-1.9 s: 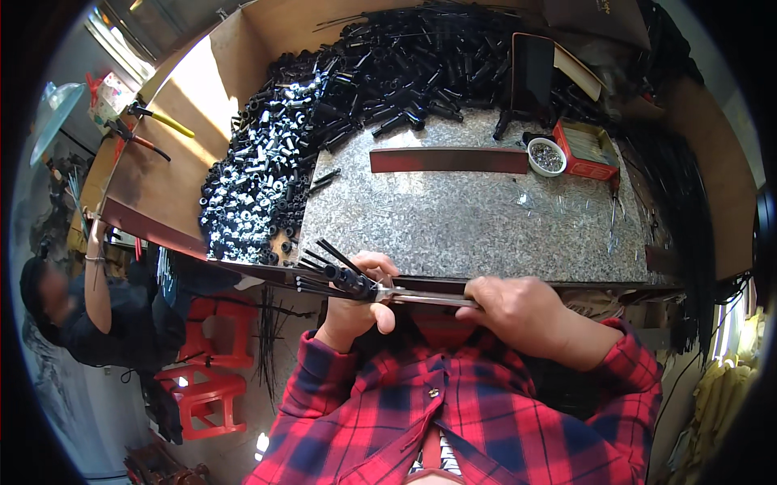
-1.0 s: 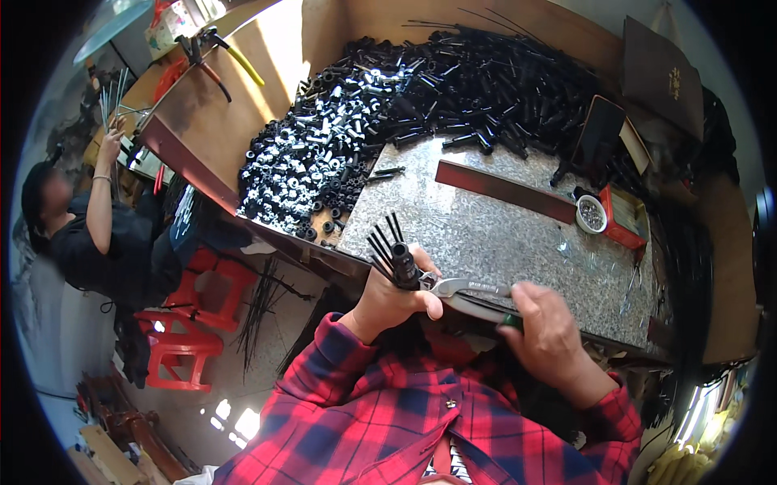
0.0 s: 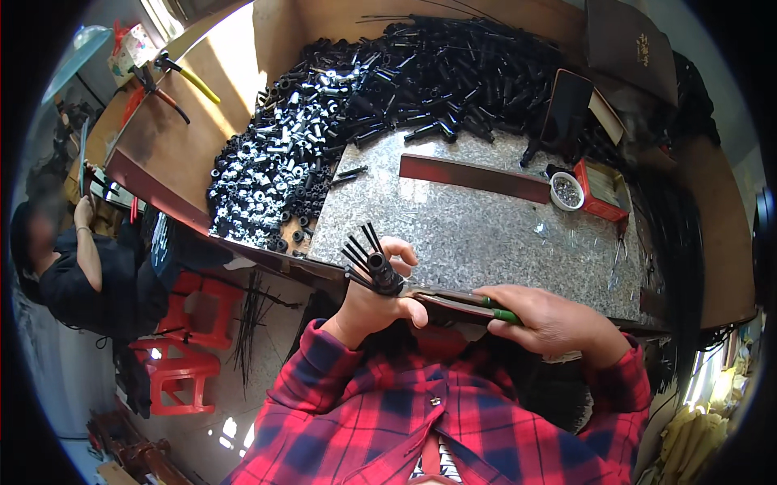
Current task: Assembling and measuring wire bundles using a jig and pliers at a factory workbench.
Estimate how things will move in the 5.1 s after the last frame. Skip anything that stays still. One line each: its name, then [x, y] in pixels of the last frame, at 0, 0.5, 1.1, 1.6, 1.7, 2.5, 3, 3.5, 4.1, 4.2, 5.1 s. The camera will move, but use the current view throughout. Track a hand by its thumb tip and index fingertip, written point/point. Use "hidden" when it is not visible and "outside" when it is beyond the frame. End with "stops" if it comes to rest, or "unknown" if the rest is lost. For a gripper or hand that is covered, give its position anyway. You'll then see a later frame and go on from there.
green-handled end-cutting pliers: [467, 304] [458, 307] [484, 311] [459, 309] [457, 310] [484, 274] [477, 284] [468, 323] [483, 317] [474, 337] [489, 315]
bundle of black umbrella ribs with runner: [380, 273] [366, 271] [389, 281] [363, 273] [354, 268] [343, 272] [365, 265] [361, 295] [379, 290] [383, 287] [403, 281]
left hand: [421, 328]/[407, 256] [401, 325]/[395, 257] [430, 342]/[405, 276] [389, 312]/[383, 273] [352, 301]/[379, 269] [397, 320]/[371, 284] [420, 306]/[389, 277] [396, 344]/[387, 283] [413, 345]/[427, 286] [408, 346]/[430, 289] [438, 335]/[438, 293]
right hand: [490, 332]/[477, 299] [475, 328]/[484, 311] [512, 312]/[527, 288] [485, 325]/[495, 296] [476, 333]/[486, 301] [514, 277]/[536, 271] [523, 275]/[540, 289] [491, 349]/[517, 328] [504, 344]/[514, 300] [506, 359]/[505, 342] [506, 342]/[498, 298]

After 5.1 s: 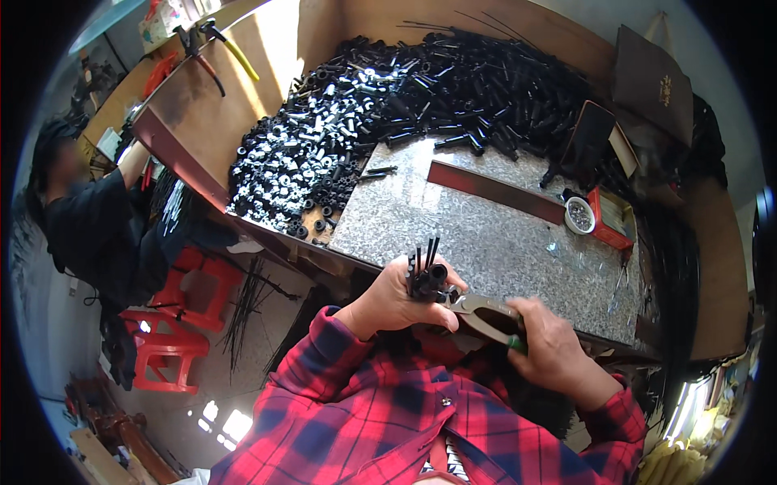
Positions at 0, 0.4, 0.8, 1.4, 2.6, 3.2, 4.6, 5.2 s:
green-handled end-cutting pliers: [500, 323] [497, 322] [491, 319] [582, 216] [569, 199] [560, 229] [502, 269] [454, 282]
bundle of black umbrella ribs with runner: [427, 280] [432, 283] [425, 278] [396, 274] [391, 280] [414, 285] [429, 279] [359, 276]
left hand: [456, 335]/[459, 295] [460, 333]/[453, 291] [453, 328]/[448, 288] [433, 321]/[430, 265] [428, 327]/[425, 269] [452, 328]/[441, 266] [467, 323]/[444, 256] [394, 329]/[407, 256]
right hand: [513, 350]/[512, 307] [521, 345]/[499, 307] [491, 337]/[498, 321] [584, 236]/[590, 230] [575, 217]/[584, 210] [516, 249]/[506, 252] [446, 297]/[446, 293] [448, 319]/[454, 291]

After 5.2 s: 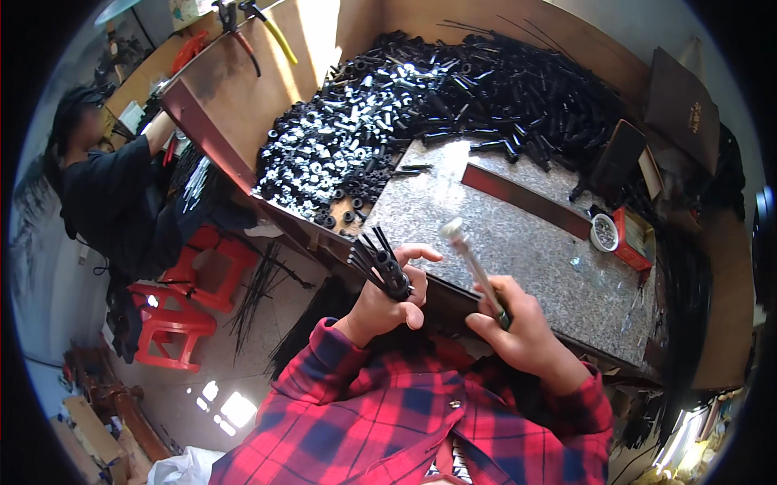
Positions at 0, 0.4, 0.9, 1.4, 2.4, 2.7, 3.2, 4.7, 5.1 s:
green-handled end-cutting pliers: [486, 286] [469, 316] [476, 319] [486, 319] [543, 286] [612, 292] stops
bundle of black umbrella ribs with runner: [388, 272] [386, 276] [398, 280] [402, 278] [344, 240] [389, 273] [591, 345] [529, 300] [527, 311]
left hand: [421, 329]/[437, 255] [415, 332]/[442, 286] [434, 336]/[448, 288] [443, 333]/[447, 279] [302, 239]/[395, 224] [277, 214]/[347, 205] [442, 304]/[503, 349] [543, 284]/[544, 270] [558, 265]/[558, 235]
right hand: [472, 323]/[481, 295] [493, 331]/[485, 288] [503, 324]/[498, 281] [507, 329]/[497, 284] [529, 323]/[539, 273] [483, 377]/[477, 364] [678, 364]/[646, 347] [527, 298]/[538, 289] [537, 277]/[547, 264]

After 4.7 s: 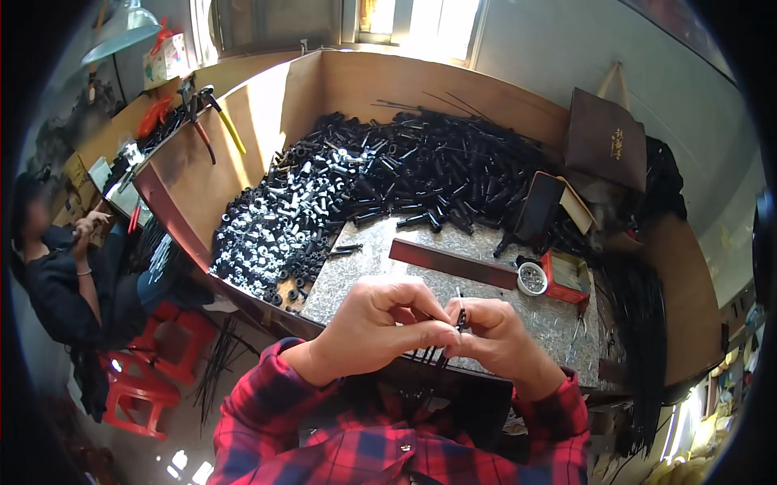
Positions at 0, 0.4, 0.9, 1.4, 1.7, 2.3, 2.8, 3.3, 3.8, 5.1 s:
bundle of black umbrella ribs with runner: [437, 352] [438, 361] [441, 347] [441, 347] [436, 346] [434, 345] [433, 345] [433, 342] [423, 350] [369, 323]
small black plastic notch cap: [293, 295] [293, 295] [325, 278] [366, 257] [423, 273] [429, 282] [427, 289] [426, 289] [415, 310] [368, 314]
left hand: [444, 337]/[442, 326] [457, 320]/[453, 296] [293, 296]/[290, 286] [356, 261]/[361, 250] [415, 285]/[426, 255] [428, 301]/[440, 268] [421, 300]/[431, 279] [420, 302]/[437, 273] [409, 322]/[429, 299] [398, 321]/[384, 300]
right hand: [438, 350]/[448, 342] [444, 332]/[452, 320] [456, 311]/[459, 293] [448, 315]/[448, 289] [436, 317]/[435, 295] [431, 320]/[430, 299] [427, 318]/[416, 304] [423, 325]/[410, 314] [418, 342]/[400, 329] [376, 327]/[391, 324]

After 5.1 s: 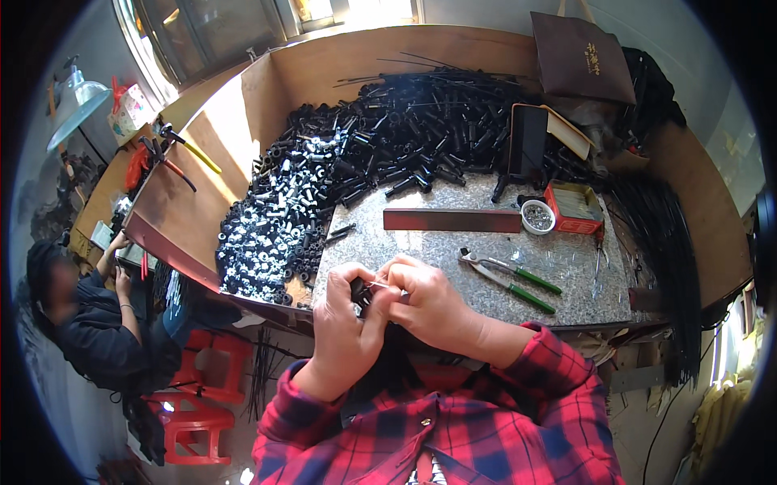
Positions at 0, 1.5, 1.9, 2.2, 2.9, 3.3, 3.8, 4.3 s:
green-handled end-cutting pliers: [510, 279] [467, 281] [439, 282] [430, 300] [433, 368] [442, 376] [433, 345] [428, 349]
bundle of black umbrella ribs with runner: [367, 301] [376, 316] [379, 325] [379, 324] [385, 348] [386, 351] [391, 347] [384, 346]
small black plastic notch cap: [363, 292] [374, 307] [376, 317] [375, 318] [383, 344] [384, 346] [389, 341] [382, 340]
left hand: [392, 293]/[373, 275] [395, 305]/[381, 304] [421, 338]/[381, 292] [424, 325]/[393, 295] [412, 386]/[408, 344] [417, 379]/[406, 345] [427, 375]/[414, 332] [417, 370]/[410, 331]
right hand: [379, 303]/[393, 296] [495, 304]/[512, 293] [488, 274]/[485, 251] [482, 293]/[482, 279] [477, 406]/[468, 385] [479, 386]/[478, 393] [492, 353]/[463, 324] [456, 366]/[464, 350]

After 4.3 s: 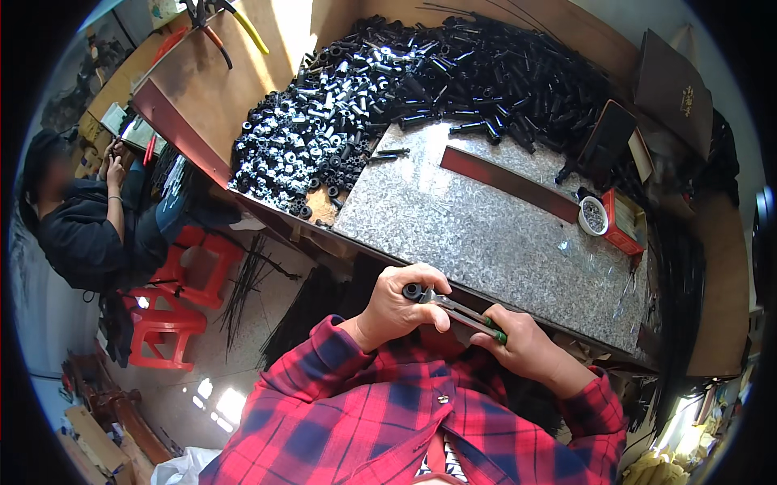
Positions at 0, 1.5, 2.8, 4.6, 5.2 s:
green-handled end-cutting pliers: [474, 320] [574, 194] [471, 325] [473, 307] [475, 310]
bundle of black umbrella ribs with runner: [414, 298] [417, 301] [433, 307] [401, 287] [403, 289]
small black plastic notch cap: [413, 291] [416, 295] [431, 301] [400, 281] [403, 283]
left hand: [446, 339]/[444, 289] [459, 329]/[446, 266] [466, 327]/[459, 263] [450, 314]/[429, 262] [450, 324]/[434, 260]
right hand: [475, 340]/[487, 325] [581, 214]/[586, 210] [448, 317]/[452, 298] [494, 319]/[488, 277] [500, 326]/[488, 281]

